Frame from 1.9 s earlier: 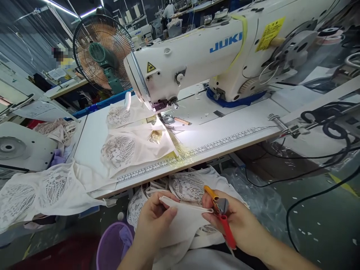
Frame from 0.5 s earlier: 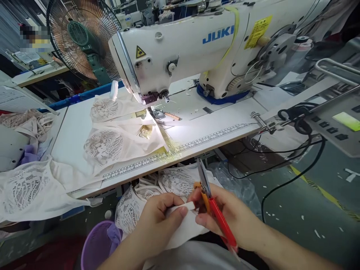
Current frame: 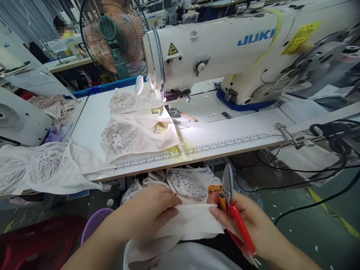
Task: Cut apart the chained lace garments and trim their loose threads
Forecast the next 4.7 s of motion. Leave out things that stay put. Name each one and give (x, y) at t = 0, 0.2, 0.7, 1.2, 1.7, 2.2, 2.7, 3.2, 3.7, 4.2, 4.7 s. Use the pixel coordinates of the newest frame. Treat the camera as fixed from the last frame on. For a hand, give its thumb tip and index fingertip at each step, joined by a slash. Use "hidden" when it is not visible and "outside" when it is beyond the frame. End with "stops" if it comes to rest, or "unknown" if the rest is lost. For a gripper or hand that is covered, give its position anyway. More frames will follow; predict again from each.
red and orange scissors: (231, 206) (229, 205) (214, 207) (220, 207) (228, 207) (220, 209) (238, 209) (230, 217) (221, 215) (231, 225) (230, 222)
cream lace bra: (183, 225) (177, 226) (168, 231) (175, 228) (191, 227) (190, 223) (192, 214) (207, 228) (191, 219) (195, 221) (195, 220)
left hand: (176, 210)/(183, 212) (172, 202)/(178, 209) (173, 203)/(170, 216) (185, 214)/(184, 210) (199, 205)/(188, 212) (198, 196)/(198, 201) (182, 190)/(182, 196) (208, 213)/(208, 216) (201, 196)/(196, 200) (200, 200)/(197, 206) (197, 196)/(195, 205)
right hand: (209, 206)/(215, 213) (207, 206)/(214, 214) (194, 211)/(192, 199) (198, 208)/(202, 210) (206, 203)/(210, 206) (206, 203)/(209, 207) (217, 202)/(222, 205) (215, 213)/(222, 216) (206, 216)/(216, 215) (239, 255)/(243, 239) (224, 247)/(244, 236)

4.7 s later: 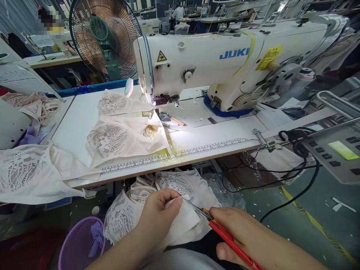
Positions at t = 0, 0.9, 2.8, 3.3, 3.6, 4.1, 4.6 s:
red and orange scissors: (214, 224) (239, 223) (186, 144) (171, 153) (226, 229) (195, 219) (165, 217)
cream lace bra: (181, 224) (179, 222) (167, 212) stops
cream lace bra: (124, 140) (124, 140) (124, 140) (111, 162) (127, 226) (151, 215) (122, 216)
cream lace bra: (121, 103) (121, 103) (121, 103) (121, 103) (128, 139) (125, 142) (99, 159)
cream lace bra: hidden hidden hidden hidden (127, 89) (127, 89) (107, 113)
left hand: (183, 199)/(181, 208) (183, 199)/(181, 203) (94, 147)/(100, 143) (62, 163)/(64, 158) unknown
right hand: (208, 249)/(226, 236) (207, 221)/(206, 216) (178, 148)/(181, 148) (158, 164)/(168, 163) (199, 245)/(211, 240) (173, 236)/(189, 226) (164, 230)/(168, 228)

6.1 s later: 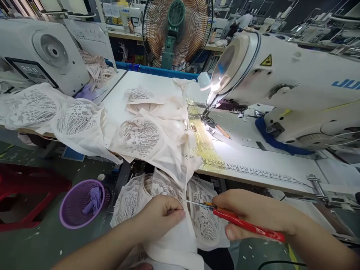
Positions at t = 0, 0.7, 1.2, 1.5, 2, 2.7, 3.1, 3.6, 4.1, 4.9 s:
red and orange scissors: (220, 213) (238, 208) (254, 235) (255, 235) (261, 235) (264, 239) (249, 233) (257, 240) (260, 241) (252, 250)
cream lace bra: (175, 244) (196, 240) (215, 226) (213, 225) (219, 227) (232, 238) (227, 231) (235, 236) (233, 236) (232, 234)
left hand: (183, 214)/(180, 224) (194, 214)/(192, 227) (203, 200)/(213, 205) (199, 196)/(195, 191) (201, 196)/(194, 173) (229, 217)/(223, 228) (227, 206)/(221, 212) (233, 211)/(224, 214) (227, 213)/(213, 217) (225, 214)/(218, 221)
right hand: (222, 233)/(231, 219) (238, 229)/(227, 216) (230, 221)/(235, 228) (231, 219)/(236, 227) (236, 220)/(237, 222) (241, 231)/(244, 225) (230, 226)/(241, 225) (237, 235)/(239, 227) (254, 252)/(244, 242) (245, 266)/(266, 269)

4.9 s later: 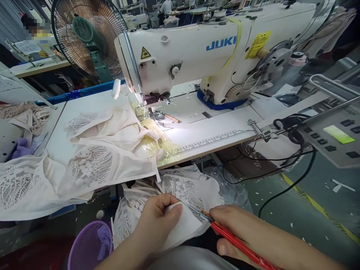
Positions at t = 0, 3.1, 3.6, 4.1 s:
red and orange scissors: (215, 224) (156, 139) (173, 171) (196, 214)
cream lace bra: (183, 227) (185, 195) stops
cream lace bra: (104, 167) (111, 171) (127, 195) (148, 226)
cream lace bra: (104, 125) (104, 125) (107, 143) (111, 171)
left hand: (181, 206)/(178, 216) (68, 164)/(73, 158) (85, 247)/(99, 234) (140, 187)/(143, 197)
right hand: (209, 246)/(230, 235) (148, 146)/(155, 146) unknown

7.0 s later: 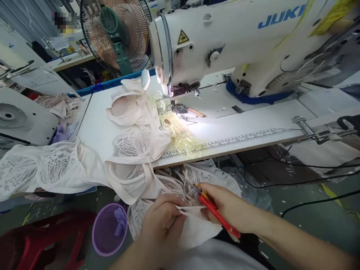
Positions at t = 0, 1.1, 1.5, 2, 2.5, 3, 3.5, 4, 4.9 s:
red and orange scissors: (209, 205) (225, 205) (222, 205) (223, 214) (226, 206) (227, 223) (226, 224) (230, 225) (225, 223)
cream lace bra: (194, 229) (186, 218) (186, 218) (203, 223) (195, 226) (194, 224) (191, 225) (192, 226) (190, 223)
left hand: (179, 212)/(185, 221) (170, 198)/(160, 180) (171, 196)/(164, 180) (197, 212)/(206, 210) (201, 204)/(200, 212) (196, 198)/(187, 195) (192, 200)/(188, 205) (193, 202)/(189, 206) (191, 199)/(187, 202)
right hand: (202, 212)/(206, 205) (205, 202)/(211, 204) (204, 202)/(209, 203) (208, 211)/(220, 211) (213, 218)/(219, 213) (223, 243)/(241, 236) (225, 249)/(241, 237) (226, 247)/(245, 235) (214, 229)/(236, 230)

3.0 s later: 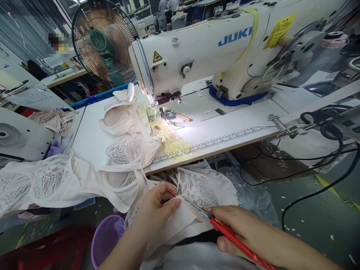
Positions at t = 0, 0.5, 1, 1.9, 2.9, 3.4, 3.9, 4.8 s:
red and orange scissors: (215, 222) (214, 223) (217, 223) (214, 222) (276, 193) (212, 183) (183, 179) hidden
cream lace bra: (183, 225) (181, 227) (181, 227) (180, 225) (172, 213) (170, 223) (166, 232) (166, 232)
left hand: (183, 199)/(176, 197) (180, 201)/(177, 207) (181, 203)/(178, 208) (179, 201)/(176, 205) (128, 228)/(134, 203) (126, 269)/(135, 252) (105, 175)/(113, 159) unknown
right hand: (212, 241)/(228, 233) (213, 248)/(228, 234) (214, 245)/(231, 231) (205, 229)/(224, 228) (214, 199)/(218, 196) unknown

